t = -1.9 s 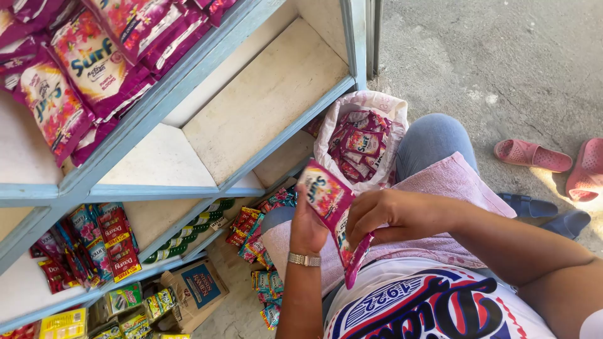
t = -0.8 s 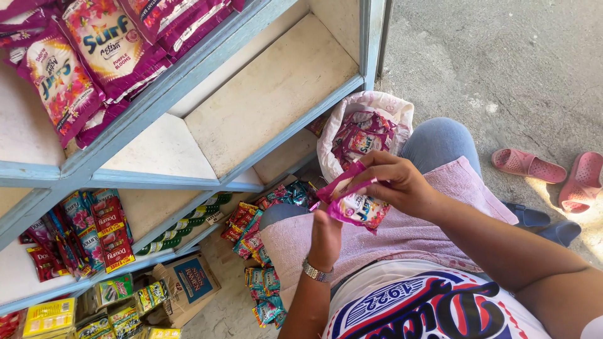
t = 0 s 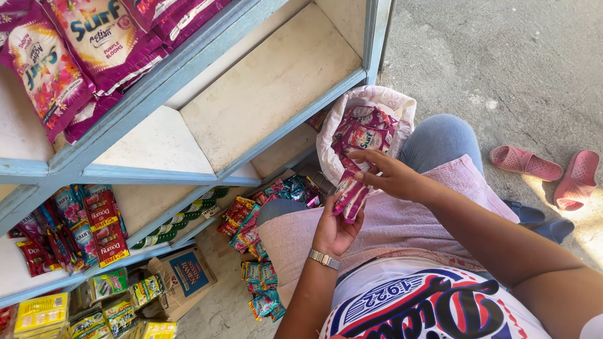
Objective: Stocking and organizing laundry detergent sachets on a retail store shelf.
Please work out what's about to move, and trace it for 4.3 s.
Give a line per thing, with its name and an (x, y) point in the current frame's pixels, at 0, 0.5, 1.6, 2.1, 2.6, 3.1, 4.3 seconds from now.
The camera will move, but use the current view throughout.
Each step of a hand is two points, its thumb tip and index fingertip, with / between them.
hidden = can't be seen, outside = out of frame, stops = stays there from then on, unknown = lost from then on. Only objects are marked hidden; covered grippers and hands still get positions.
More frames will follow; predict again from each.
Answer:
magenta Surf detergent sachet strip: (351, 194) (344, 192) (350, 199) (349, 194) (334, 194) (205, 98) outside
left hand: (337, 192)/(352, 191) (340, 192)/(342, 188) (333, 192)/(345, 187) (341, 198)/(345, 188) (328, 198)/(327, 181) (211, 118)/(201, 81) outside
right hand: (358, 176)/(350, 155) (359, 177)/(352, 157) (361, 203)/(361, 195) (359, 193)/(355, 193) (353, 193)/(342, 157) (258, 116)/(217, 56) (210, 20)/outside

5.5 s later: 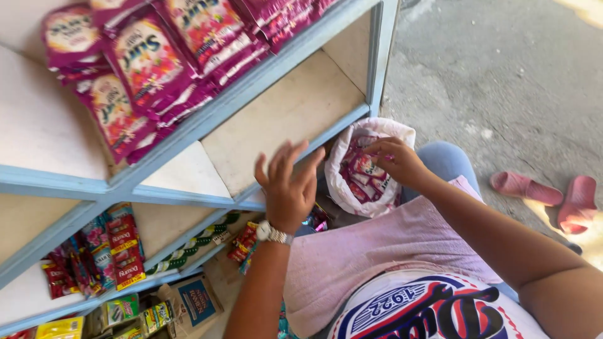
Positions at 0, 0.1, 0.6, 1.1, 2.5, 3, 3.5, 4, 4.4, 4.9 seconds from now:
magenta Surf detergent sachet strip: hidden hidden hidden hidden hidden hidden hidden (366, 167) (363, 162) (342, 180)
left hand: (313, 170)/(321, 151) (315, 198)/(321, 182) (305, 231)/(297, 219) (305, 228)/(299, 221) (305, 226)/(301, 223) (308, 227)/(303, 224) (309, 227)/(304, 224) (310, 227)/(305, 224) (312, 229)/(307, 226) (309, 222)/(304, 216)
right hand: (373, 161)/(367, 152) (375, 162)/(370, 154) (354, 162)/(352, 151) (371, 172)/(378, 150) (372, 179)/(381, 177) (356, 167)/(356, 145) (346, 152)/(341, 153) (363, 159)/(363, 157) (364, 150)/(370, 142) (350, 174)/(344, 165)

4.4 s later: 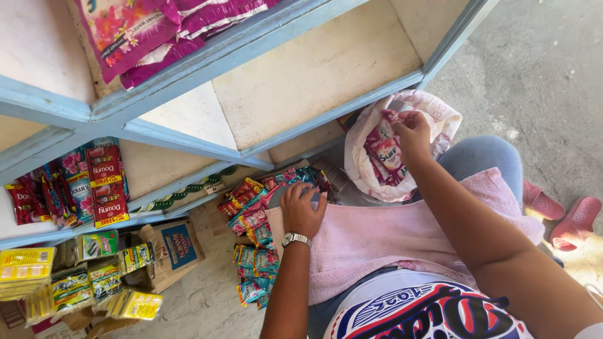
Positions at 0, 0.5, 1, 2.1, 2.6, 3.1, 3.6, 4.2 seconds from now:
magenta Surf detergent sachet strip: (389, 137) (384, 153) (387, 166) (382, 185) (386, 183) (398, 209) (378, 195) (365, 185)
left hand: (323, 195)/(317, 192) (327, 189)/(322, 181) (366, 188)/(361, 173) (373, 192)/(366, 184) (381, 214)/(379, 199) (351, 189)/(389, 191) (354, 185)/(373, 175) (374, 202)/(362, 177)
right hand: (395, 123)/(403, 116) (396, 147)/(392, 135) (405, 168)/(395, 153) (392, 192)/(388, 183) (406, 162)/(399, 160) (404, 192)/(393, 183) (409, 230)/(393, 223) (408, 220)/(401, 179)

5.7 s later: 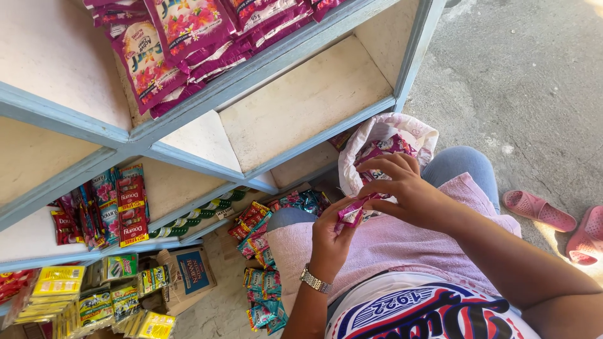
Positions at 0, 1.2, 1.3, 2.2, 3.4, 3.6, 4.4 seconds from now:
magenta Surf detergent sachet strip: (356, 209) (343, 211) (345, 215) (343, 200) (105, 7) (152, 38) (163, 42)
left hand: (362, 219)/(357, 199) (334, 204)/(341, 198) (344, 211)/(347, 205) (342, 208)/(336, 189) (97, 32)/(97, 10) (134, 44)/(149, 34) (142, 29)/(116, 4)
right hand: (368, 211)/(360, 198) (355, 220)/(352, 193) (355, 220)/(353, 197) (360, 208)/(354, 184) (176, 53)/(131, 12) (182, 61)/(153, 22) (265, 116)/(239, 89)

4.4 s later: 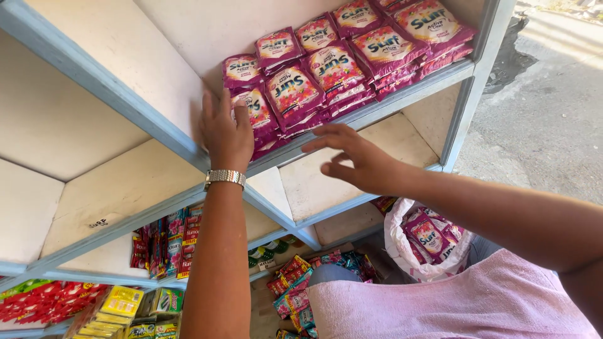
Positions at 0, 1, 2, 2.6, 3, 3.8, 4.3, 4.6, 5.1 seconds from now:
magenta Surf detergent sachet strip: hidden hidden hidden hidden hidden (405, 229) (404, 223) (404, 227) (394, 243)
left hand: (239, 103)/(225, 87) (348, 207)/(346, 187) (397, 254)/(401, 240) (405, 271)/(416, 260) (405, 272)/(416, 260) (402, 275)/(412, 260) (402, 252)/(381, 225) (402, 251)/(401, 248) (394, 257)/(383, 235)
right hand: (323, 170)/(306, 149) (424, 214)/(418, 203) (420, 232)/(425, 226) (422, 245)/(415, 239) (422, 244)/(422, 227) (405, 221)/(408, 211) (408, 223)/(413, 216) (415, 219)/(414, 220) (416, 255)/(410, 227)

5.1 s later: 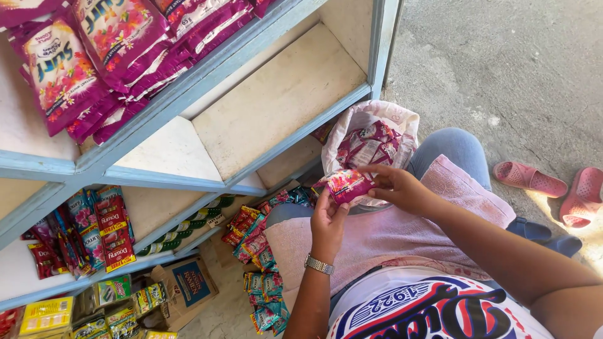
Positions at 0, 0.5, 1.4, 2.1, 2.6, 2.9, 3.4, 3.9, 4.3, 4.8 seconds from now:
magenta Surf detergent sachet strip: (347, 186) (347, 199) (359, 202) (369, 189) (368, 196) (354, 198) (338, 191) (359, 202) (341, 197) (347, 221)
left hand: (347, 202)/(335, 180) (359, 213)/(344, 189) (364, 215)/(342, 184) (353, 202)/(369, 201) (326, 194)/(364, 191) (325, 192)/(349, 182) (336, 201)/(333, 188) (363, 216)/(347, 196) (347, 207)/(335, 193) (336, 215)/(337, 207)
right hand: (369, 194)/(360, 165) (366, 196)/(358, 186) (365, 204)/(353, 194) (369, 149)/(362, 146) (366, 199)/(345, 193) (388, 217)/(350, 213) (364, 203)/(354, 158) (368, 211)/(346, 172) (359, 209)/(346, 174) (356, 209)/(351, 213)

